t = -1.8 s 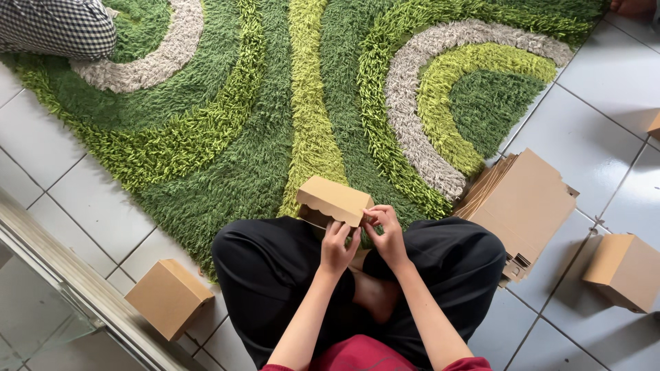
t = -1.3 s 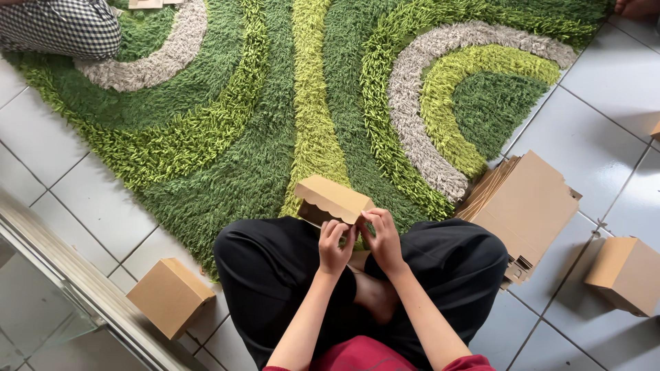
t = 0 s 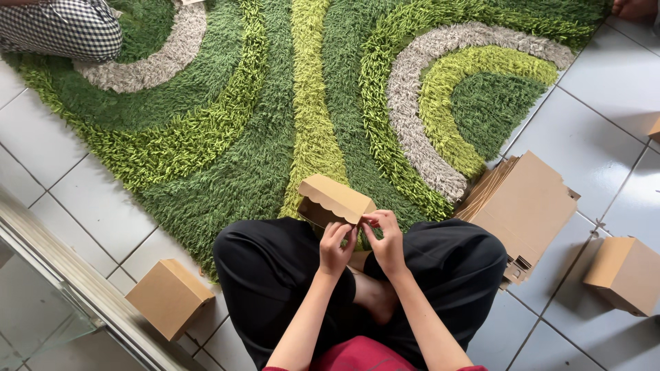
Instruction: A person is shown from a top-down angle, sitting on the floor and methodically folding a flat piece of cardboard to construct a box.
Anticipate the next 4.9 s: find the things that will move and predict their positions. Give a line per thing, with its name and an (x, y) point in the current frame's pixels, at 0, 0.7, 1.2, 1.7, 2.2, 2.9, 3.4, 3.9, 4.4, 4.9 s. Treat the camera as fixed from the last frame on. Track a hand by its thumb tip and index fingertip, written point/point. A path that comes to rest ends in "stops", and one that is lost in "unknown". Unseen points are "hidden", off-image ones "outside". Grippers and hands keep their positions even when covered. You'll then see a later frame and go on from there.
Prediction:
left hand: (355, 227)/(353, 232) (353, 227)/(351, 227) (350, 226)/(351, 233) (350, 228)/(349, 231) (352, 229)/(350, 232) (356, 226)/(348, 232) (352, 226)/(349, 233) (350, 223)/(344, 230) (353, 218)/(350, 220) (360, 214)/(357, 214)
right hand: (363, 223)/(365, 217) (363, 225)/(365, 218) (369, 222)/(369, 214) (369, 221)/(372, 215) (365, 217)/(371, 213) (364, 217)/(371, 211) (370, 217)/(380, 211) (360, 221)/(359, 216) (367, 213)/(364, 211) (373, 213)/(375, 202)

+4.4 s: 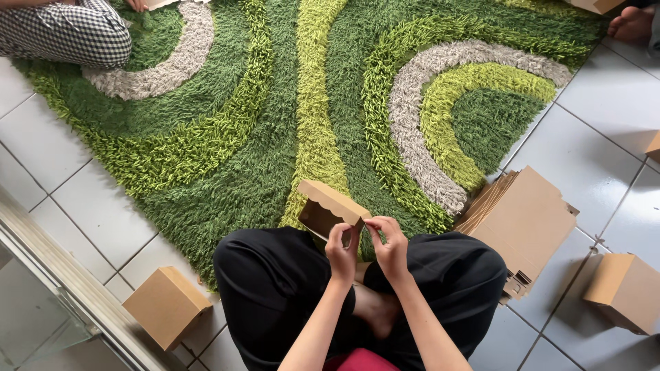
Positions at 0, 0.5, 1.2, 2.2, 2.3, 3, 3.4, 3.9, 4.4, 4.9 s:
right hand: (368, 224)/(366, 222) (374, 224)/(377, 213) (371, 229)/(372, 218) (369, 229)/(369, 223) (368, 230)/(369, 222) (373, 227)/(375, 224) (371, 231)/(373, 220) (371, 226)/(371, 222) stops

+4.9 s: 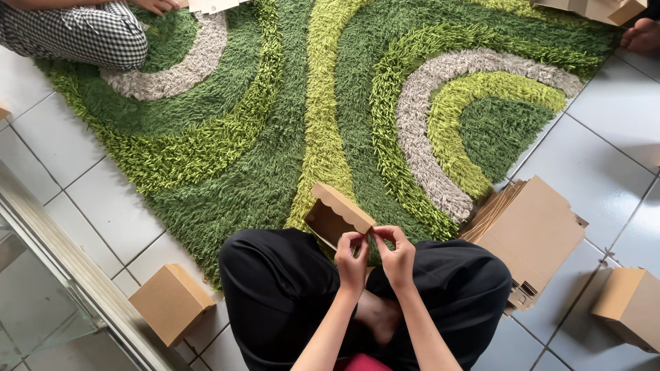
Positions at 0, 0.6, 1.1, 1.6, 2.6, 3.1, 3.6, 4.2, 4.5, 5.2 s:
left hand: (365, 238)/(362, 238) (366, 240)/(363, 242) (367, 241)/(364, 242) (364, 235)/(359, 236) (368, 234)/(368, 234) (372, 238)/(371, 234) (371, 235)/(370, 236) (375, 228)/(375, 227) (376, 230)/(378, 232) (376, 235)/(377, 232)
right hand: (374, 235)/(375, 231) (374, 236)/(376, 233) (373, 237)/(376, 234) (373, 237)/(377, 233) (378, 238)/(379, 234) (381, 239)/(384, 233) (379, 236)/(383, 232) (382, 231)/(389, 228) (381, 233)/(389, 231) (380, 235)/(385, 235)

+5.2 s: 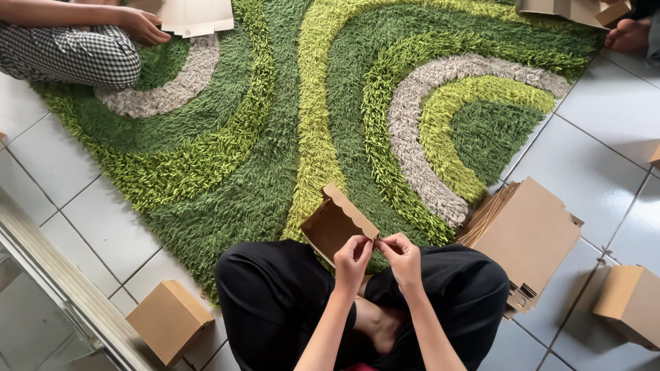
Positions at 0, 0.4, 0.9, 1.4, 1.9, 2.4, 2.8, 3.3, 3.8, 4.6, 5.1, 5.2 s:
brown cardboard box with scalloped lid: (337, 225) (336, 226) (334, 224) (335, 227) (334, 226) (336, 224) (336, 224) (334, 225) (338, 228) (341, 231) (353, 220) (355, 220)
left hand: (370, 243)/(371, 240) (369, 245)/(368, 243) (365, 241)/(364, 239) (365, 244)/(364, 247) (365, 244)/(363, 247) (367, 250)/(365, 249) (362, 247)/(359, 251) (359, 251)/(355, 255) (361, 256)/(360, 258) (320, 238)/(303, 219) (322, 234)/(325, 226) (318, 231)/(324, 223)
right hand: (375, 243)/(379, 243) (377, 244)/(378, 238) (374, 244)/(375, 240) (373, 245)/(375, 241) (372, 244)/(373, 243) (369, 252)/(370, 248) (379, 259)/(365, 249) (380, 252)/(368, 246) (360, 248)/(361, 233) (362, 260)/(364, 240) (382, 249)/(375, 234) (384, 250)/(377, 236)

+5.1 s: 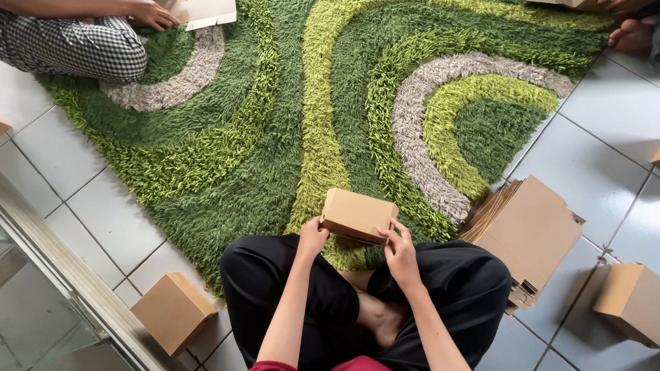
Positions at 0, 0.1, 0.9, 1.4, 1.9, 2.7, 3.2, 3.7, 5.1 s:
left hand: (327, 229)/(329, 221) (322, 226)/(329, 219) (339, 223)/(332, 228) (339, 225)/(333, 229) (346, 233)/(333, 224) (336, 219)/(325, 216) (339, 223)/(327, 218) (336, 221)/(329, 218) (342, 223)/(341, 222)
right hand: (387, 245)/(380, 230) (389, 246)/(382, 232) (382, 247)/(389, 238) (382, 252)/(391, 240) (382, 237)/(392, 235) (383, 228)/(385, 226) (380, 230)/(385, 223) (374, 233)/(385, 222) (357, 229)/(388, 209)

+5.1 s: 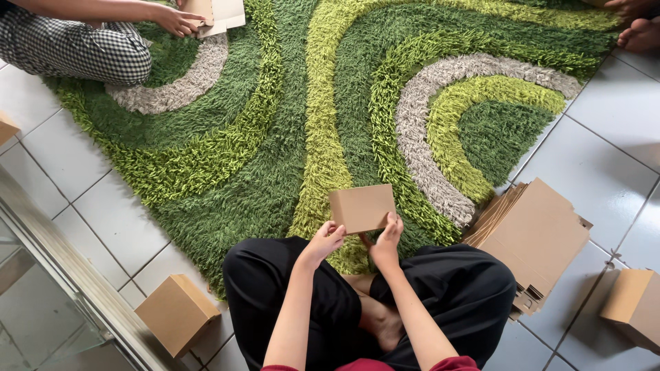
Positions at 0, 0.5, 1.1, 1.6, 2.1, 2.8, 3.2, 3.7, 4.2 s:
brown cardboard box with scalloped lid: (363, 209) (368, 208) (374, 207) (375, 208) (369, 197) (384, 201) stops
left hand: (345, 226)/(344, 225) (351, 229)/(352, 232) (351, 226)/(352, 228) (351, 226)/(351, 229) (342, 212)/(334, 213) (359, 232)/(359, 221) (363, 227)/(360, 227) (362, 232)/(359, 225) (355, 224)/(355, 221)
right hand: (360, 232)/(391, 212) (353, 241)/(397, 209) (365, 235)/(404, 210) (371, 235)/(406, 209) (386, 223)/(401, 211) (365, 231)/(364, 206) (366, 227)/(368, 214) (366, 224)/(365, 218) (368, 230)/(366, 218)

